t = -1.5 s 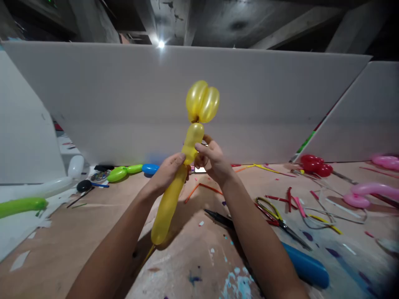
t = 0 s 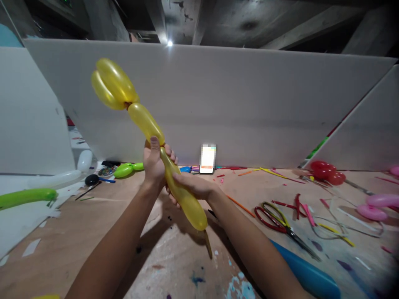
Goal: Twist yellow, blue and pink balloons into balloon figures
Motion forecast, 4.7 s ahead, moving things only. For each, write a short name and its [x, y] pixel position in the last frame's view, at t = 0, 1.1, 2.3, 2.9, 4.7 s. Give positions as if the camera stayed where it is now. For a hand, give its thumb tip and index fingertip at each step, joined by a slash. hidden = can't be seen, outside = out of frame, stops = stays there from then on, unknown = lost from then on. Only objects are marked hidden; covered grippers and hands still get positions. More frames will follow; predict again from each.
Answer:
yellow twisting balloon: [155, 134] [158, 154] [151, 140] [152, 135] [113, 123]
left hand: [153, 133]/[161, 146] [147, 136]/[157, 149] [145, 132]/[156, 142] [147, 131]/[156, 142] [126, 132]/[148, 141]
right hand: [170, 172]/[168, 193] [163, 171]/[161, 181] [174, 178]/[164, 191] [173, 182]/[173, 192] [166, 183]/[171, 179]

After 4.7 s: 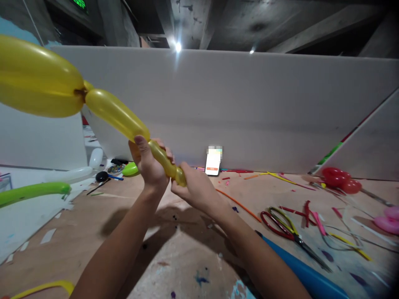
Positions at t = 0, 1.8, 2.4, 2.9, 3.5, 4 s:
yellow twisting balloon: [128, 123] [182, 162] [181, 167] [172, 158] [170, 136] [154, 143]
left hand: [141, 132]/[159, 141] [176, 169]/[183, 159] [182, 165]/[190, 167] [175, 152]/[187, 140] [177, 140]/[180, 142] [194, 161]/[184, 152]
right hand: [174, 182]/[179, 179] [200, 179]/[195, 172] [194, 177]/[199, 172] [201, 158]/[201, 158] [186, 161]/[181, 168] [205, 163]/[202, 150]

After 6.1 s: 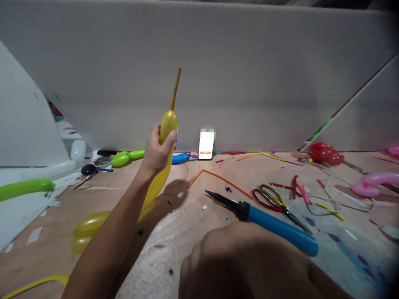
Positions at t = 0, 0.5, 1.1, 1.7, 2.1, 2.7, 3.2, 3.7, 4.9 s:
yellow twisting balloon: [153, 193] [155, 187] [176, 170] [177, 173] [185, 169] [194, 155] [204, 156] [209, 153] [206, 154]
left hand: [177, 132]/[172, 133] [181, 139]/[175, 130] [204, 159]/[199, 160] [206, 164]/[201, 169] [205, 164]/[201, 159] [204, 163]/[194, 155] [209, 162]/[202, 164] [207, 162]/[204, 164] [208, 163]/[198, 167]

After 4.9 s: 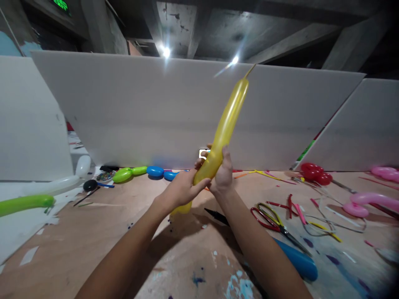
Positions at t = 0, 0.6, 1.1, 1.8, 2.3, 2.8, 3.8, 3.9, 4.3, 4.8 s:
yellow twisting balloon: [206, 171] [209, 167] [208, 171] [207, 169] [210, 168] [210, 166] [211, 160] [211, 160] [207, 162] [204, 163]
left hand: [208, 179]/[199, 183] [206, 174]/[201, 179] [212, 177]/[202, 179] [206, 174]/[199, 179] [210, 174]/[205, 183] [204, 166]/[207, 185] [209, 174]/[205, 184] [209, 174]/[204, 184] [204, 174]/[201, 187] [199, 170]/[195, 175]
right hand: [229, 142]/[212, 147] [244, 143]/[219, 143] [236, 145]/[212, 153] [252, 142]/[228, 146] [235, 146]/[214, 156] [235, 142]/[215, 148] [223, 144]/[213, 162] [222, 144]/[212, 162] [214, 146]/[206, 158] [223, 141]/[212, 145]

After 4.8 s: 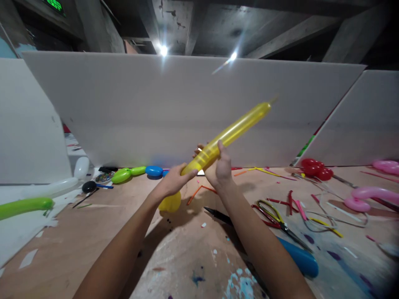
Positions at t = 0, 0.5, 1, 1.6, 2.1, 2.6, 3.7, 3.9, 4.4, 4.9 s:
yellow twisting balloon: [201, 162] [198, 165] [205, 174] [203, 175] [183, 161] [193, 156] [195, 166] [194, 165] [196, 157] [193, 157]
left hand: [197, 170]/[193, 174] [198, 177]/[191, 176] [207, 183]/[199, 179] [206, 184]/[197, 176] [175, 168]/[178, 160] [176, 164]/[179, 153] [195, 165]/[199, 171] [194, 166]/[199, 171] [196, 164]/[193, 169] [193, 161]/[193, 161]
right hand: [221, 139]/[210, 143] [253, 137]/[233, 139] [286, 131]/[259, 142] [271, 132]/[260, 145] [232, 138]/[226, 140] [215, 145]/[211, 149] [198, 161]/[196, 156] [196, 165]/[197, 152] [196, 154]/[199, 152] [197, 153]/[201, 151]

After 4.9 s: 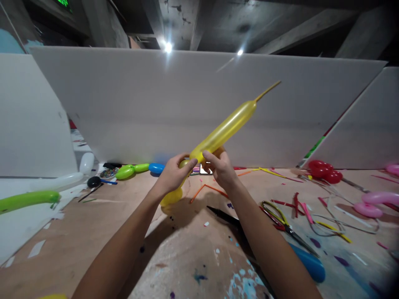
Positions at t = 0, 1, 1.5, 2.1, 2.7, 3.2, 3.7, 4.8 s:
yellow twisting balloon: [198, 155] [196, 154] [197, 155] [190, 165] [191, 169] [195, 167] [167, 146] [163, 152]
left hand: [198, 159]/[197, 160] [197, 160]/[194, 160] [195, 158]/[193, 159] [168, 154]/[165, 143] [166, 148]/[154, 147] [174, 145]/[171, 138] [141, 135]/[145, 133] [134, 139]/[135, 144]
right hand: [203, 151]/[206, 149] [211, 145]/[208, 149] [210, 145]/[208, 145] [206, 149]/[192, 155] [203, 163]/[193, 158] [206, 150]/[198, 147] [209, 149]/[197, 158] [204, 157]/[200, 156]

